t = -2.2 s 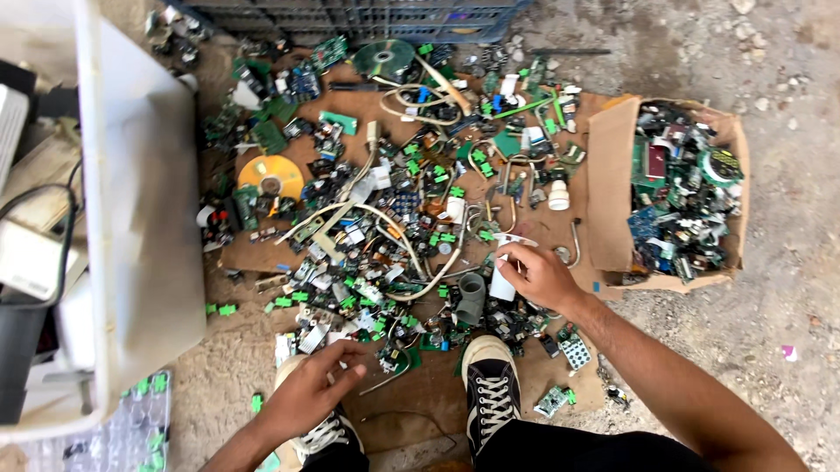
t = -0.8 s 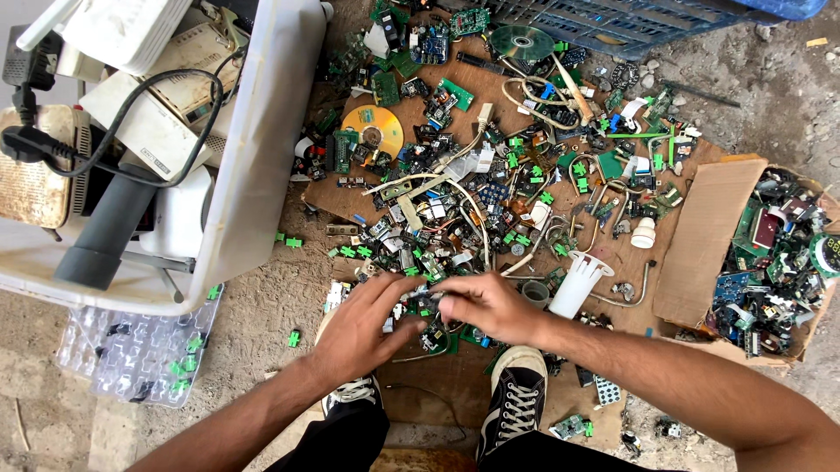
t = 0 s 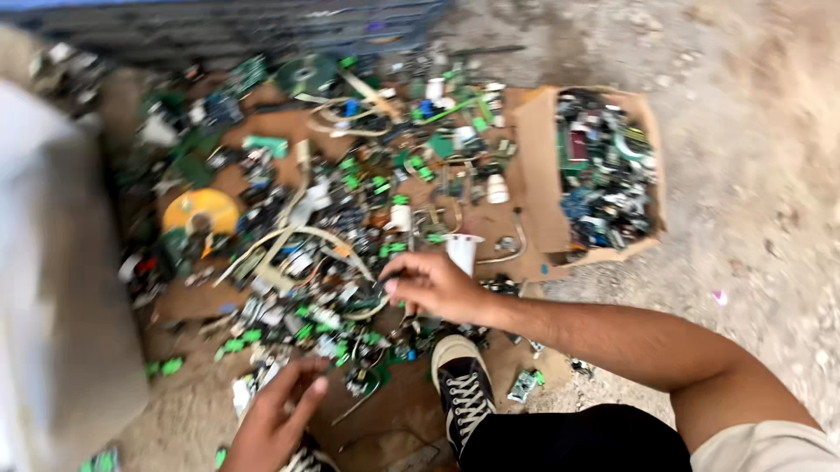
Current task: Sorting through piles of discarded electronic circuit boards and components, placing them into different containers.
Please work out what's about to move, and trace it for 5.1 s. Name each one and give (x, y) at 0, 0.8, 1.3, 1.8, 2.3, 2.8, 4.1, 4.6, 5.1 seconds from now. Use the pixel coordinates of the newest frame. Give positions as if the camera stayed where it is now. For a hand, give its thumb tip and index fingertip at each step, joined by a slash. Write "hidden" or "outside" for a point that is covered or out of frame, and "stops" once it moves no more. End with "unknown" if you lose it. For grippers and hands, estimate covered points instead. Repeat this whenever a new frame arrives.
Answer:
small dark square circuit board: hidden hidden hidden hidden hidden (350, 285) (451, 227) (648, 166) hidden
right hand: (393, 289)/(384, 282) (651, 178)/(637, 172) (629, 172)/(613, 172) (416, 286)/(412, 278) (379, 253)/(360, 236) (361, 289)/(355, 257) (474, 234)/(475, 227) (659, 158)/(657, 165) (611, 176)/(604, 178)

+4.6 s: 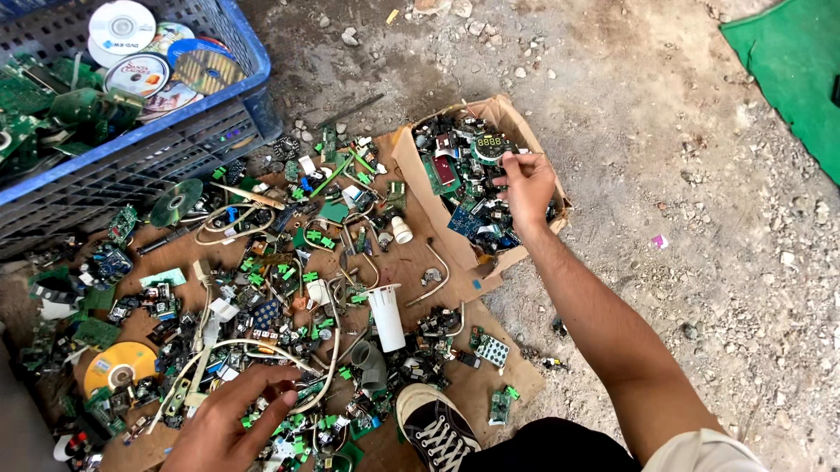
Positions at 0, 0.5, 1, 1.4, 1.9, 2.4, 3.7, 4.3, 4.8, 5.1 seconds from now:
small circuit board with black and silver parts: hidden hidden (440, 317) (388, 296) (279, 436) (298, 386) hidden hidden hidden hidden
small green circuit board with ports: hidden hidden hidden hidden hidden hidden (423, 333) (423, 333) (386, 349) (318, 405)
left hand: (290, 395)/(301, 378) (248, 421)/(263, 400) (247, 456)/(260, 435) (256, 458)/(265, 429) (270, 465)/(251, 425) (270, 463)/(263, 415) (275, 455)/(286, 427) (279, 463)/(290, 433) (292, 457)/(303, 427) (313, 458)/(307, 411)
right hand: (507, 155)/(509, 162) (468, 189)/(461, 193) (450, 325)/(441, 303) (393, 313)/(387, 286) (295, 420)/(291, 419) (309, 386)/(298, 376) (422, 293)/(418, 293) (452, 344)/(440, 338) (395, 363)/(394, 338) (353, 409)/(345, 385)

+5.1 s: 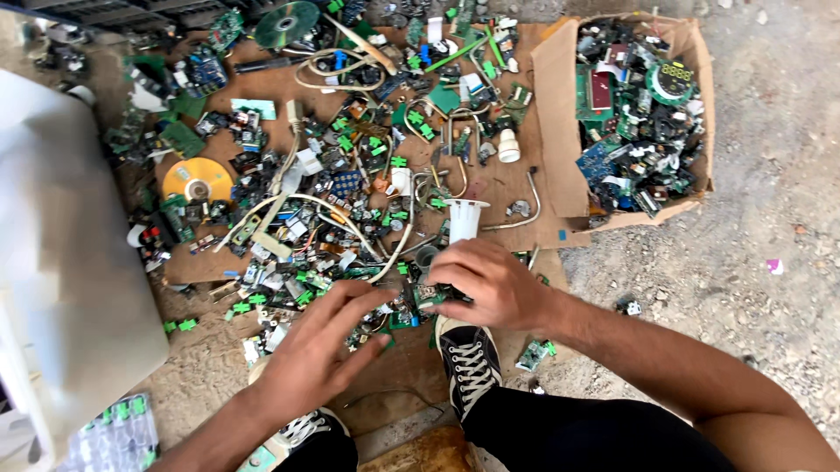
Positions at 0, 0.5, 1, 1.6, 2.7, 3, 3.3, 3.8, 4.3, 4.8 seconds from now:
small green circuit board with ports: (428, 296) (388, 335) hidden hidden hidden hidden hidden hidden hidden hidden
small black circuit module: hidden hidden hidden hidden hidden (483, 269) (467, 282) (408, 325) (393, 318) (475, 229)
white flanged plastic tube: (463, 223) (463, 223) (463, 223) (463, 223) (463, 223) (463, 223) (466, 231) (483, 244) stops
left hand: (388, 340)/(396, 294) (397, 361)/(392, 324) (376, 329)/(384, 313) (321, 315)/(331, 292) (398, 325)/(408, 301) (393, 330)/(402, 307) (395, 337)/(405, 309) (410, 361)/(396, 307) (392, 340)/(397, 302) (385, 330)/(391, 301)
right hand: (431, 309)/(434, 283) (405, 320)/(422, 332) (466, 268)/(460, 265) (716, 150)/(695, 160) (473, 283)/(480, 260) (474, 275)/(480, 260) (458, 302)/(451, 270) (418, 315)/(411, 311) (427, 326)/(407, 305) (488, 242)/(486, 223)

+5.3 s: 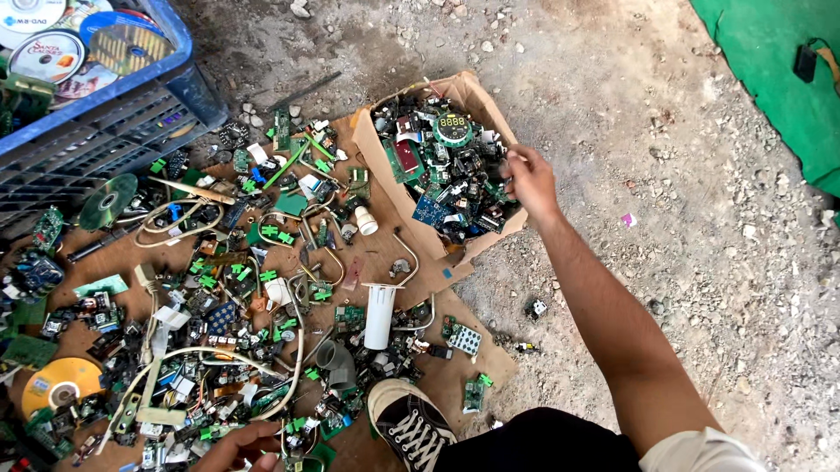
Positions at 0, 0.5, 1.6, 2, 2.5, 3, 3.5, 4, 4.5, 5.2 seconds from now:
small grey-green circuit board: hidden hidden (321, 417) outside (298, 438) (479, 188) hidden hidden hidden hidden
left hand: (270, 453)/(276, 424) (277, 469)/(283, 437) outside/(295, 445) outside/(293, 467) outside/(285, 460) (265, 460)/(281, 440) (262, 457)/(277, 441) outside outside outside
right hand: (510, 158)/(510, 149) (428, 260)/(425, 264) (331, 433)/(330, 406) outside (318, 427)/(329, 431) (481, 166)/(476, 180) (520, 160)/(498, 171) (380, 259)/(378, 260) (251, 336)/(257, 334) (276, 360)/(261, 343)

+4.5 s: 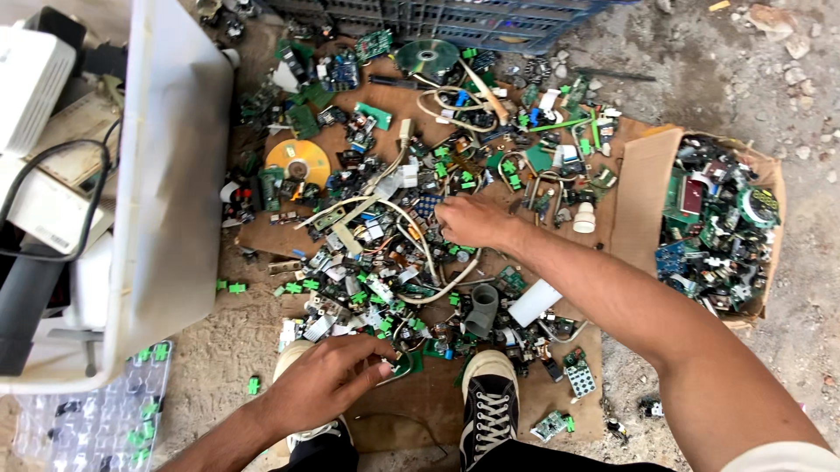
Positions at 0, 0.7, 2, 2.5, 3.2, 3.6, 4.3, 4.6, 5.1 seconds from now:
small dark green circuit board: hidden (448, 250) (523, 254) hidden hidden hidden hidden hidden hidden
left hand: (388, 364)/(395, 361) (357, 366)/(366, 354) (386, 344)/(394, 321) unknown
right hand: (450, 230)/(453, 232) (447, 262)/(443, 240) (532, 262)/(526, 263) (782, 205)/(769, 203) (547, 279)/(538, 278) (486, 299)/(478, 296) (452, 306)/(445, 302) (459, 305)/(449, 304) (463, 308)/(454, 307)

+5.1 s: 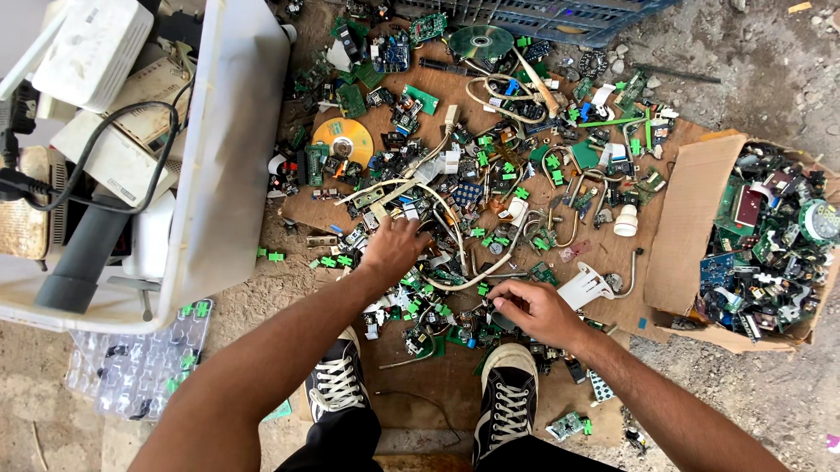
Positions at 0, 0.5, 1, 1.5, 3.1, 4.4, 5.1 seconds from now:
small dark component with metal parts: hidden (411, 241) (459, 307) (467, 301) hidden hidden hidden
left hand: (405, 249)/(418, 244) (429, 244)/(422, 241) (454, 292)/(466, 282) (459, 311)/(459, 301) (429, 311)/(434, 308) (396, 333)/(398, 334) (424, 319)/(412, 330)
right hand: (499, 300)/(490, 299) (500, 298)/(490, 295) (475, 309)/(461, 280) (479, 307)/(475, 297) (691, 242)/(680, 239) (456, 204)/(463, 175) (420, 338)/(421, 294)

